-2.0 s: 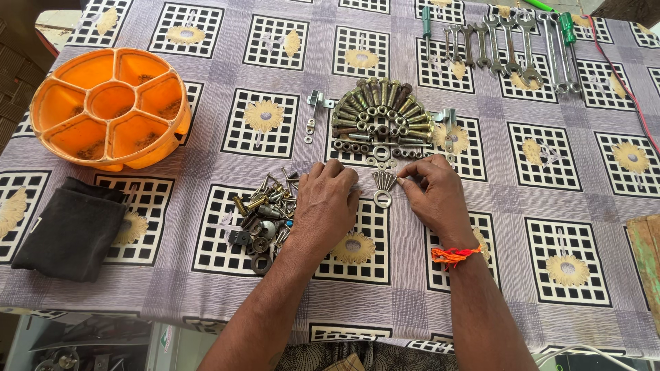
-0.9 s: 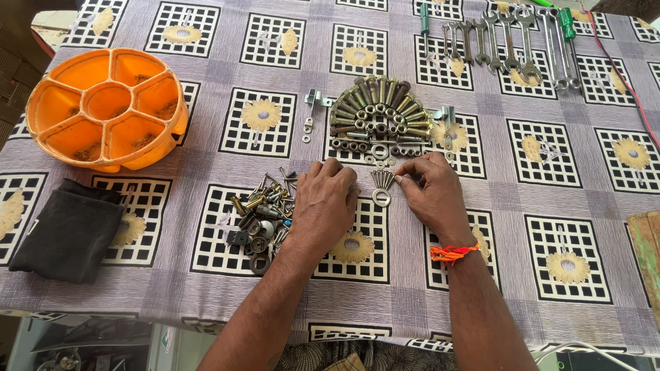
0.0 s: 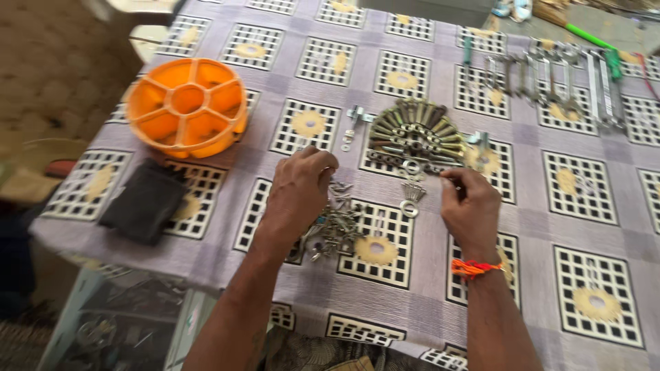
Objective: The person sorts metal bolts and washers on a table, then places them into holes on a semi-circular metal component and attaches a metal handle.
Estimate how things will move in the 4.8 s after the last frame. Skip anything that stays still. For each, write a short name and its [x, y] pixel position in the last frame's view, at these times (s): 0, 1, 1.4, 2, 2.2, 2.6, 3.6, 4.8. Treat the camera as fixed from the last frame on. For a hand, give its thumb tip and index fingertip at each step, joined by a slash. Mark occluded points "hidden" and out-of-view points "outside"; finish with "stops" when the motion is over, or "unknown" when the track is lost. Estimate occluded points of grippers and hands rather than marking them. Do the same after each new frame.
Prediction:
left hand: [331, 171]/[334, 168] [290, 219]/[284, 201] [279, 199]/[283, 194] [319, 189]/[326, 192] [319, 189]/[327, 192] [318, 190]/[329, 193] [340, 186]/[341, 179] [391, 236]/[399, 222]
right hand: [447, 181]/[445, 175] [309, 242]/[304, 211] [326, 251]/[317, 239] [347, 251]/[336, 238] [347, 250]/[337, 239] [360, 234]/[350, 229] [392, 214]/[384, 211] [400, 243]/[401, 233]

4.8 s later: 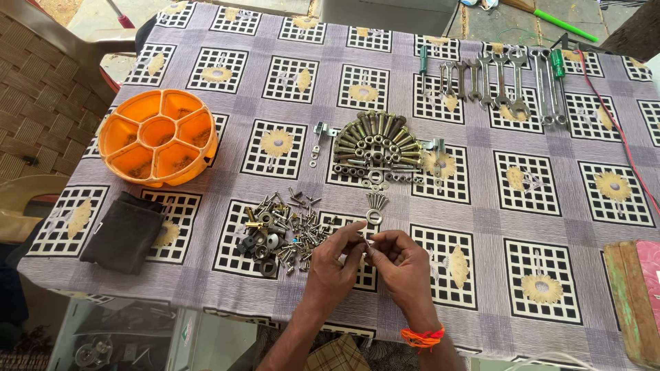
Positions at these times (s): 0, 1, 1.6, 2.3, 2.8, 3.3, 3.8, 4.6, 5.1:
small silver screw: [365, 239] [370, 249] [366, 246] [364, 202] [365, 199] hidden hidden hidden hidden
left hand: [361, 245]/[366, 230] [367, 260]/[371, 240] [364, 252]/[363, 235] [366, 211]/[358, 192] [361, 206]/[356, 190] [361, 207]/[355, 191] [362, 207]/[355, 191] [357, 201]/[355, 192] [355, 196]/[356, 191]
right hand: [371, 250]/[371, 240] [373, 252]/[373, 240] [375, 247]/[378, 230] [409, 228]/[410, 223] [391, 231]/[393, 219] [377, 225]/[387, 214] [375, 224]/[387, 215] [368, 242]/[365, 226] [352, 240]/[359, 210]

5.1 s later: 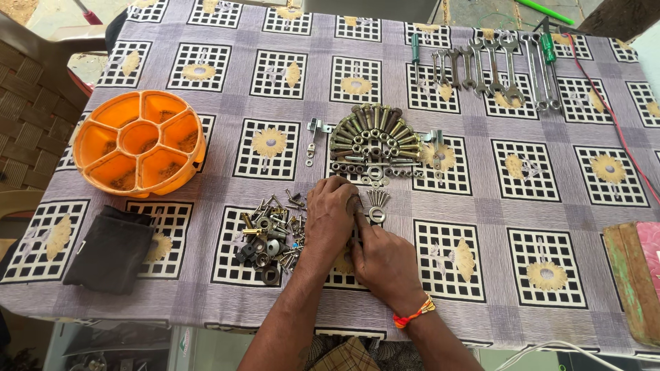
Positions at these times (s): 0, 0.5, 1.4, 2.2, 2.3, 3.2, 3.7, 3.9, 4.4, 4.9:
right hand: [354, 242]/[359, 211] [354, 237]/[364, 208] [354, 235]/[367, 205] [360, 237]/[364, 210] [359, 235]/[365, 206] [357, 232]/[364, 201] stops

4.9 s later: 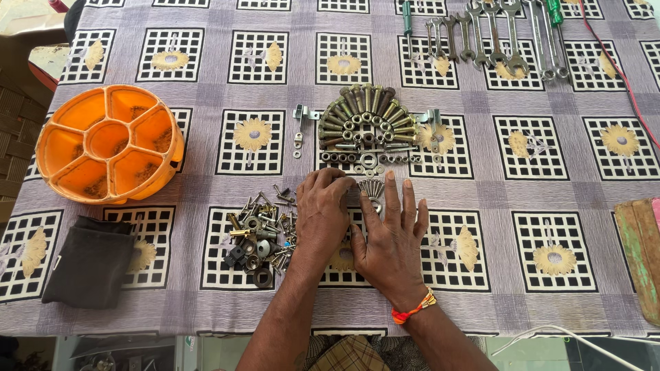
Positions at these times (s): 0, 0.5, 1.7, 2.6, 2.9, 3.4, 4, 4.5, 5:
right hand: [356, 229]/[363, 195] [358, 230]/[364, 196] [355, 227]/[363, 194] [355, 228]/[363, 194] [355, 227]/[363, 193] [400, 220]/[390, 199] [397, 224]/[385, 208] [397, 226]/[385, 208] [397, 229]/[375, 216]

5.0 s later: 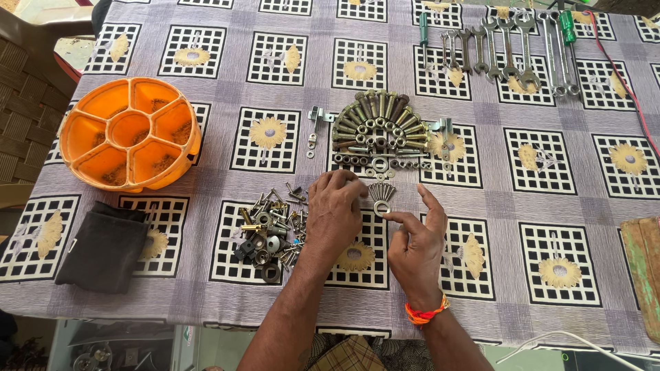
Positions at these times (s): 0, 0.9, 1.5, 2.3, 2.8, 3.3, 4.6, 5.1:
left hand: [356, 198]/[362, 197] [350, 205]/[369, 202] [350, 207]/[370, 201] [344, 196]/[366, 184] [281, 181]/[294, 174] [263, 185]/[271, 179] [271, 213]/[272, 203] [277, 199]/[279, 190]
right hand: [407, 231]/[386, 217] [416, 226]/[401, 210] [412, 226]/[398, 211] [404, 229]/[400, 221] [354, 258]/[342, 242] [307, 216]/[302, 207] [306, 208]/[303, 203] [302, 214]/[299, 198]

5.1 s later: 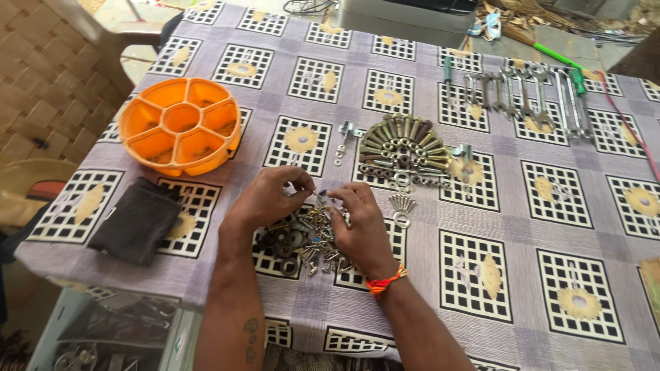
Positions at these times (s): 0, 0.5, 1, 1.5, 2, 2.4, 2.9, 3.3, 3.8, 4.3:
thin dark metal screw: [316, 195] [326, 197] [326, 195] [335, 196] [398, 187] [440, 208] [435, 214] [436, 213] [435, 212] [436, 217]
left hand: [308, 196]/[311, 188] [318, 197]/[322, 192] [324, 200]/[331, 182] [331, 197]/[333, 190] [344, 201]/[343, 193] [348, 203]/[341, 201] stops
right hand: [331, 210]/[330, 194] [336, 206]/[331, 195] [325, 207]/[328, 194] [333, 203]/[344, 185] [399, 192]/[399, 181] [438, 211]/[439, 204] [446, 209]/[445, 199] [428, 223]/[434, 203] [431, 218]/[438, 203] [437, 212]/[440, 207]

